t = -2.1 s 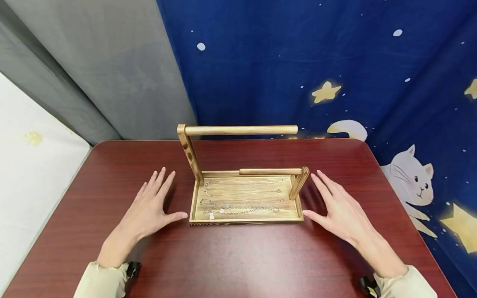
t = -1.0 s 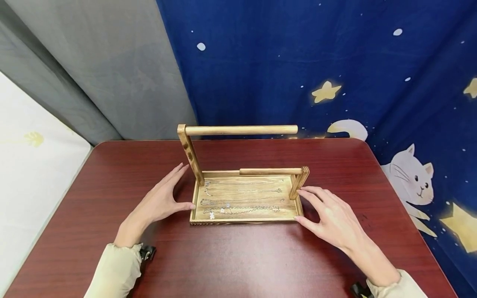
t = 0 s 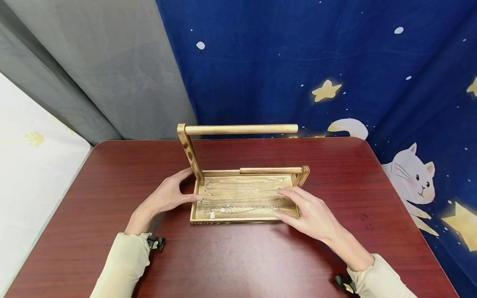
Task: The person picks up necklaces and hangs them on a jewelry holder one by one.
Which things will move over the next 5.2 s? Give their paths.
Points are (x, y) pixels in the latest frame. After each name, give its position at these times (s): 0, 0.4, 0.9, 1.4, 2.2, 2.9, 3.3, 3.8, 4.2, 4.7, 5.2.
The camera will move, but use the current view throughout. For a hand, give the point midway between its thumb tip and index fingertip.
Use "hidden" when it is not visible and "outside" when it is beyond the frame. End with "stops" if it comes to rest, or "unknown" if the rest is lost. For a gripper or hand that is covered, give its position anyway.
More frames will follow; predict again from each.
right hand: (274, 204) (268, 205) (262, 208) (259, 206) (258, 208) (258, 208) (258, 202) stops

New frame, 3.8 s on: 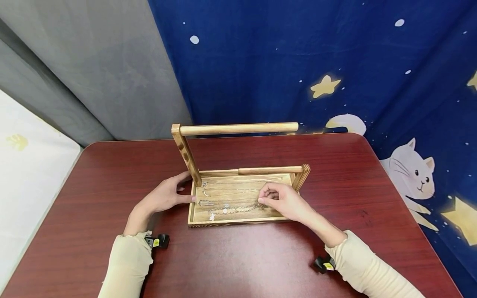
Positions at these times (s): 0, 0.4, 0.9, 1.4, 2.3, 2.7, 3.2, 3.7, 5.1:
silver link necklace with charms: (241, 209) (243, 209) (246, 208) (251, 208) (269, 200) (280, 198) (288, 192) (305, 184) (316, 167)
right hand: (255, 202) (253, 201) (254, 203) (257, 201) (273, 193) (287, 190) (299, 184) (312, 175) (339, 148)

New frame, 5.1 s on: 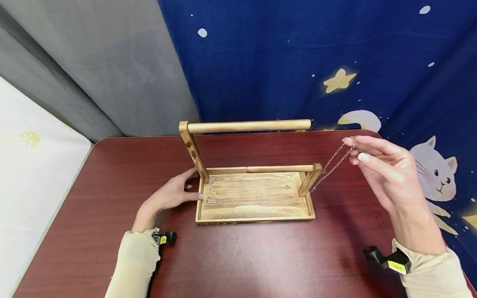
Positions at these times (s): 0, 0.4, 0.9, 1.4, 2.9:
silver link necklace with charms: (330, 167) (331, 163) (329, 154) (327, 146) (299, 134)
right hand: (355, 147) (357, 140) (354, 133) (348, 121) (304, 110)

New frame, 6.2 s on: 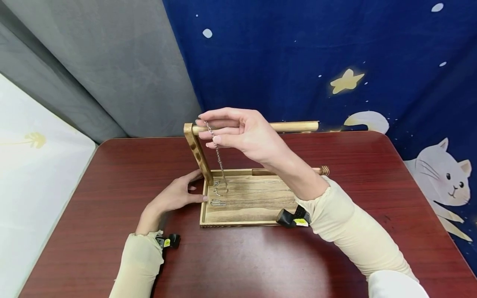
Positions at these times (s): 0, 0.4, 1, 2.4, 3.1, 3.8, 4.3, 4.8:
silver link necklace with charms: (219, 157) (213, 155) stops
right hand: (201, 129) (196, 130) (193, 140) (219, 161) (235, 165) (251, 167) (259, 168) (266, 174)

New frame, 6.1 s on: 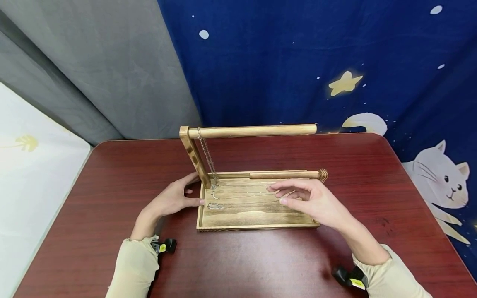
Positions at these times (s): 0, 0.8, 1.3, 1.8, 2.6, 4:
right hand: (272, 194) (274, 196) (271, 197) (271, 199) (268, 202) (268, 204)

